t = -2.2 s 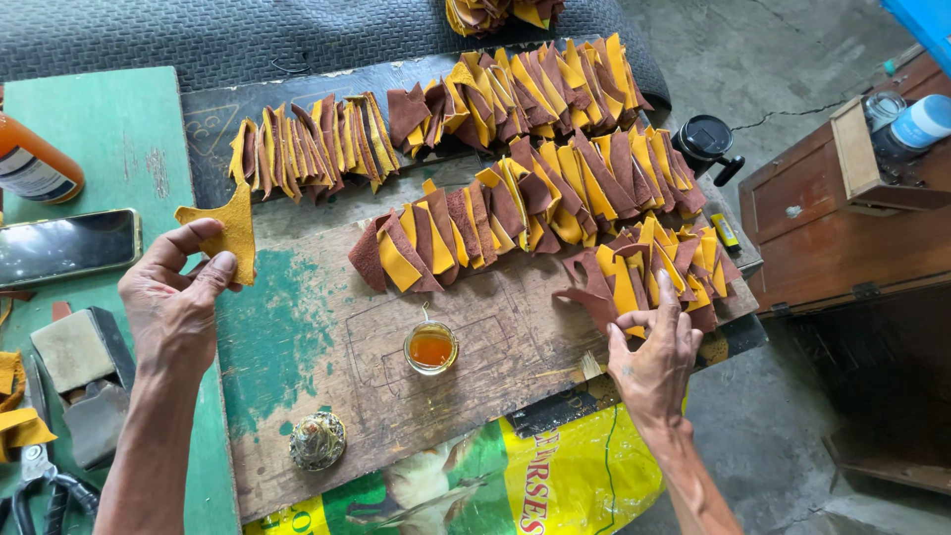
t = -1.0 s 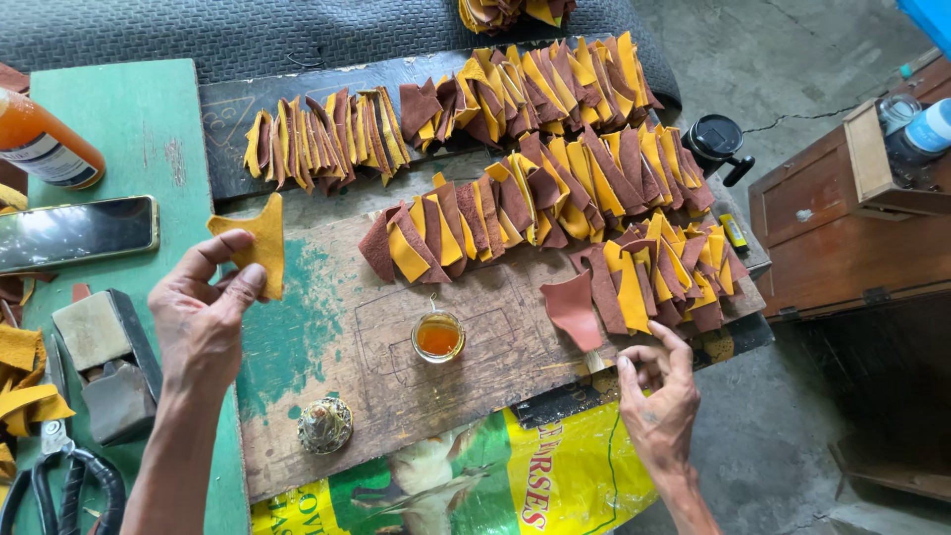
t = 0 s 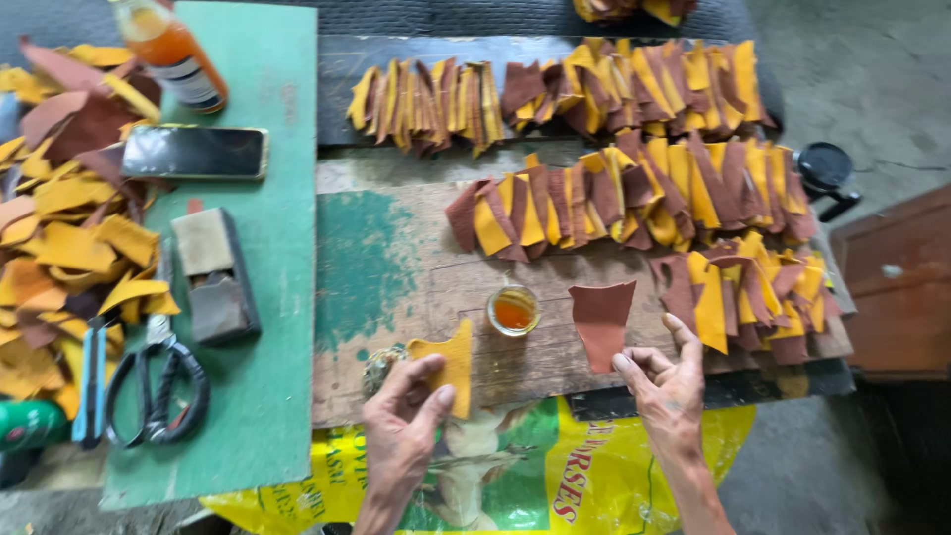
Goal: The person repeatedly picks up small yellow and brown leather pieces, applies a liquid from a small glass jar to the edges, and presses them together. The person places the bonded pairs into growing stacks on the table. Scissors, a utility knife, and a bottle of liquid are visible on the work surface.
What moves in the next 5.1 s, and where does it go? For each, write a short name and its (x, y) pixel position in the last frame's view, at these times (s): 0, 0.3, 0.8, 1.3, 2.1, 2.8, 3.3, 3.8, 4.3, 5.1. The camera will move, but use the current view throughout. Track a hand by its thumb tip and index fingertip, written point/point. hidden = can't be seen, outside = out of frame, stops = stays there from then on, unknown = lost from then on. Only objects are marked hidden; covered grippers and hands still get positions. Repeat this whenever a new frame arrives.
yellow Y-shaped leather piece: (450, 366) (447, 368) (441, 372) (430, 361) stops
brown flared leather piece: (602, 321) (582, 322) (560, 324) (459, 415) (472, 420) (466, 418) (451, 394) (445, 379) stops
left hand: (449, 392)/(440, 361) (445, 390)/(442, 363) (439, 404)/(440, 372) (458, 415)/(454, 378) (469, 454)/(476, 369) (461, 448)/(470, 364) (460, 423)/(449, 349) (462, 408)/(441, 338) (456, 394)/(427, 330) (459, 398)/(434, 335)
right hand: (616, 360)/(664, 317) (602, 366)/(651, 313) (589, 370)/(635, 309) (546, 390)/(554, 331) (511, 406)/(506, 354) (512, 418)/(501, 362) (500, 449)/(493, 397) (509, 435)/(495, 376) (486, 434)/(484, 383) (469, 431)/(480, 369)

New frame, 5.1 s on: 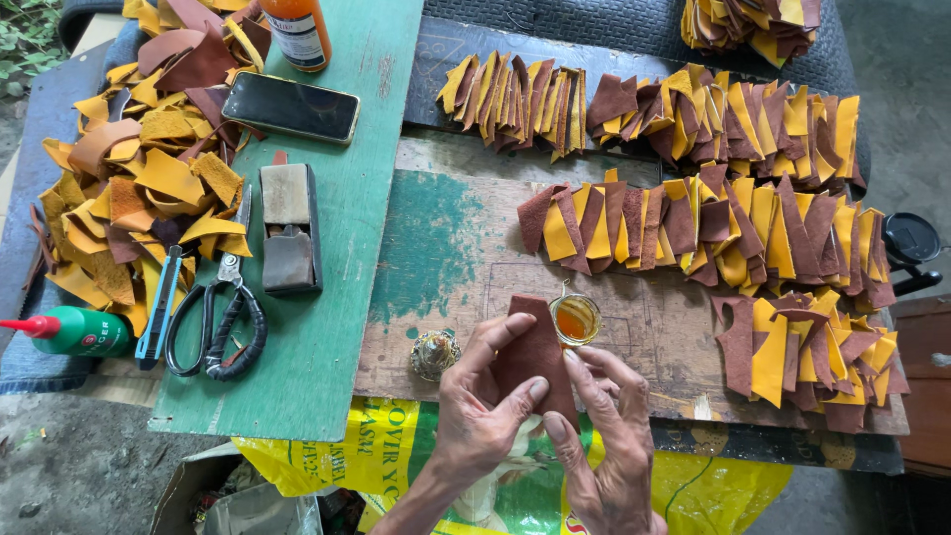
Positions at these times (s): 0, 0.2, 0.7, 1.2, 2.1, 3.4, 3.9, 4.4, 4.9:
yellow Y-shaped leather piece: (505, 346) (505, 346) (505, 346) (505, 346) (505, 346) (505, 346) (529, 372) (449, 61) (455, 95)
brown flared leather piece: (533, 358) (516, 344) (517, 341) (506, 329) (449, 78) (454, 96) stops
left hand: (543, 384)/(529, 319) (532, 368)/(512, 305) (530, 365)/(508, 303) (518, 351)/(488, 294) (436, 89)/(448, 67) (449, 156)/(474, 136) (507, 375)/(527, 346) (436, 59)/(444, 44) (434, 88)/(449, 85)
right hand: (550, 417)/(572, 360) (551, 414)/(566, 370) (557, 407)/(569, 383) (556, 406)/(572, 379) (656, 383)/(634, 364) (649, 359)/(658, 327) (656, 357)/(664, 328) (655, 360)/(658, 336) (651, 361)/(654, 335)

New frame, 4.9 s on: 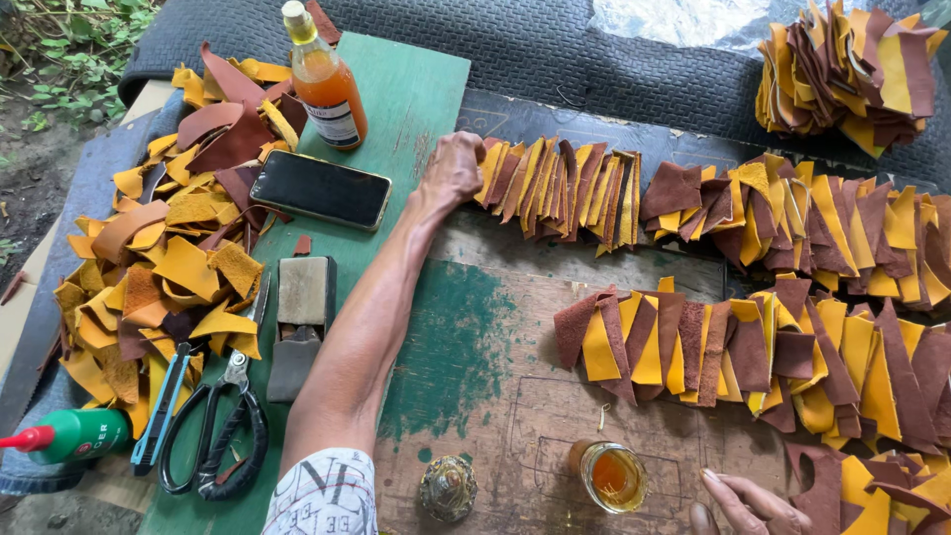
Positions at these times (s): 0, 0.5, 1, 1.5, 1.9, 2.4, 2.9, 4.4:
yellow Y-shaped leather piece: (489, 168) (491, 163) (473, 156) stops
brown narrow triangular leather piece: (571, 330) (571, 330) (571, 330) (571, 330) (571, 330) (571, 330) (578, 326) (498, 432)
left hand: (466, 159)/(484, 155) (473, 173)/(479, 165) outside/(489, 477) outside/(426, 463) outside/(526, 464) outside/(555, 456) (568, 339)/(538, 297) (480, 442)/(490, 409)
right hand: (699, 502)/(705, 473) (718, 521)/(727, 496) (598, 496)/(691, 435) outside outside outside outside/(742, 525) outside/(562, 526)

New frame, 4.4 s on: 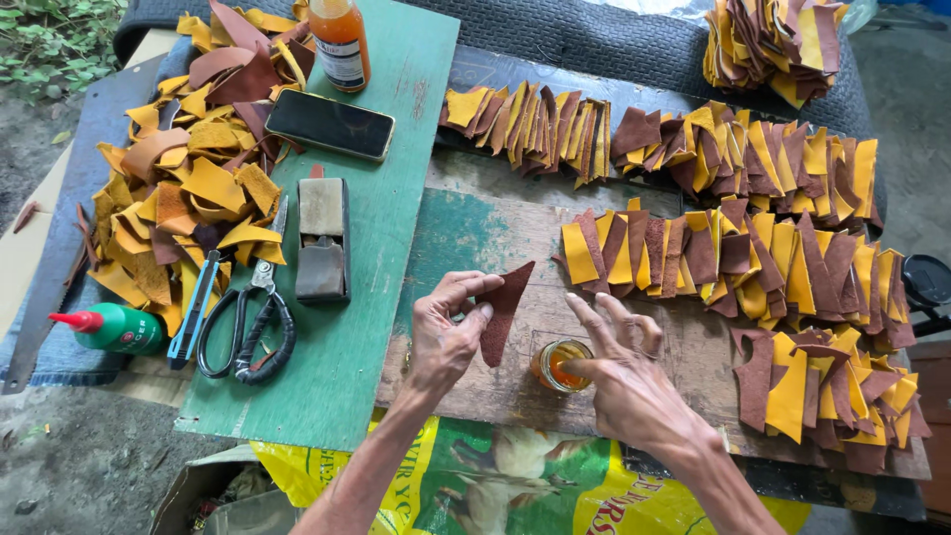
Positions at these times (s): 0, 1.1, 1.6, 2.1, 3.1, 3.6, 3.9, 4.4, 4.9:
brown narrow triangular leather piece: (502, 309) (515, 349) (550, 382) (565, 389) (547, 361) (557, 361) (557, 361) (537, 330) (546, 360)
left hand: (491, 310)/(499, 280) (503, 357)/(508, 325) (543, 392)/(550, 342) (558, 405)/(568, 352) (549, 384)/(543, 323) (563, 390)/(555, 320) (564, 388)/(555, 319) (546, 356)/(529, 291) (543, 385)/(543, 318)
right hand: (610, 395)/(559, 367) (605, 403)/(578, 391) (591, 385)/(591, 350) (590, 390)/(596, 335) (586, 438)/(580, 397) (590, 418)/(584, 347) (585, 419)/(579, 348) (569, 439)/(570, 378) (613, 416)/(601, 362)

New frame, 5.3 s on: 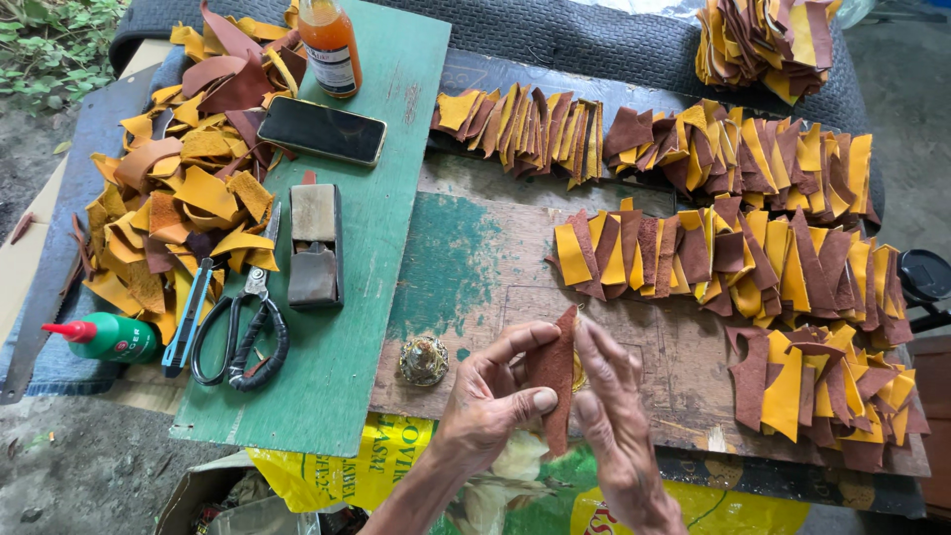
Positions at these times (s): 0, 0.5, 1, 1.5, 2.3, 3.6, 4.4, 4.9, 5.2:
brown narrow triangular leather piece: (554, 374) (519, 235) (551, 219) (552, 217) (544, 224) stops
yellow rectangular leather strip: (571, 256) (571, 256) (571, 256) (571, 256) (583, 262) (555, 366) (573, 382) (556, 353) (552, 347)
left hand: (551, 402)/(553, 334) (511, 248)/(509, 214) (535, 234)/(544, 209) (534, 237)/(536, 236) (568, 261)/(594, 246) (557, 386)/(561, 348) (577, 407)/(578, 351) (565, 377)/(556, 318) (559, 372)/(549, 312)
right hand: (585, 398)/(583, 330) (613, 399)/(598, 380) (608, 394)/(580, 374) (605, 394)/(580, 381) (606, 399)/(578, 378) (593, 392)/(607, 343) (600, 391)/(606, 336) (585, 420)/(579, 375) (579, 425)/(574, 388)

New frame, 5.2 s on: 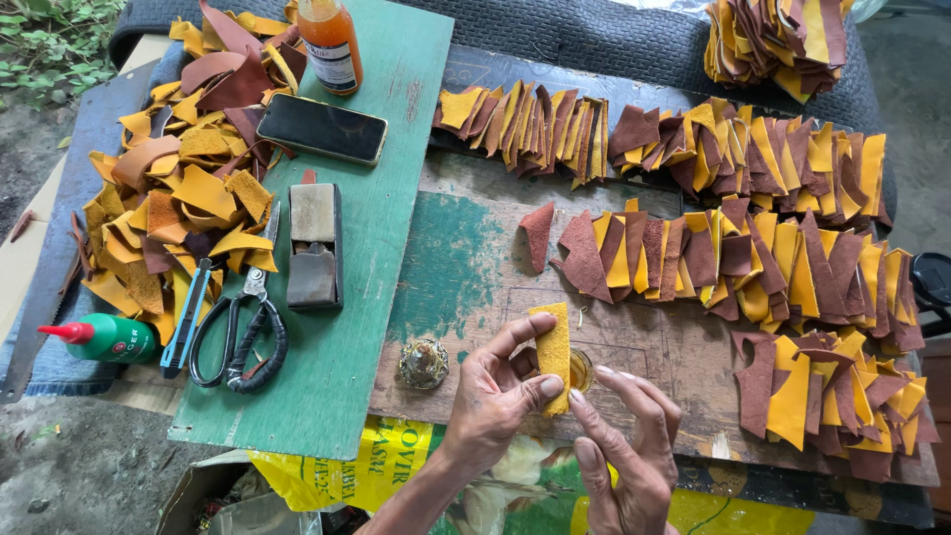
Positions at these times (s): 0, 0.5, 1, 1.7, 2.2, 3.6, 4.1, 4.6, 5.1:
yellow rectangular leather strip: (553, 355) (566, 375) (576, 381) (557, 340) (522, 227) (548, 224) (545, 225) (552, 224) (551, 210)
brown wide pointed leather piece: (581, 257) (581, 257) (581, 257) (581, 257) (581, 257) (581, 257) (581, 257) (581, 257) (567, 278)
left hand: (559, 383)/(550, 320) (570, 404)/(568, 341) (583, 414)/(579, 349) (570, 370)/(552, 305) (529, 247)/(517, 208) (543, 246)/(548, 207) (546, 243)/(528, 236) (545, 236)/(546, 219) (568, 268)/(555, 253)
right hand: (578, 440)/(574, 400) (620, 413)/(611, 344) (607, 406)/(605, 339) (570, 434)/(583, 379) (648, 429)/(656, 383) (656, 354)/(664, 314) (615, 294)/(643, 237) (620, 295)/(652, 238) (605, 335)/(656, 272)

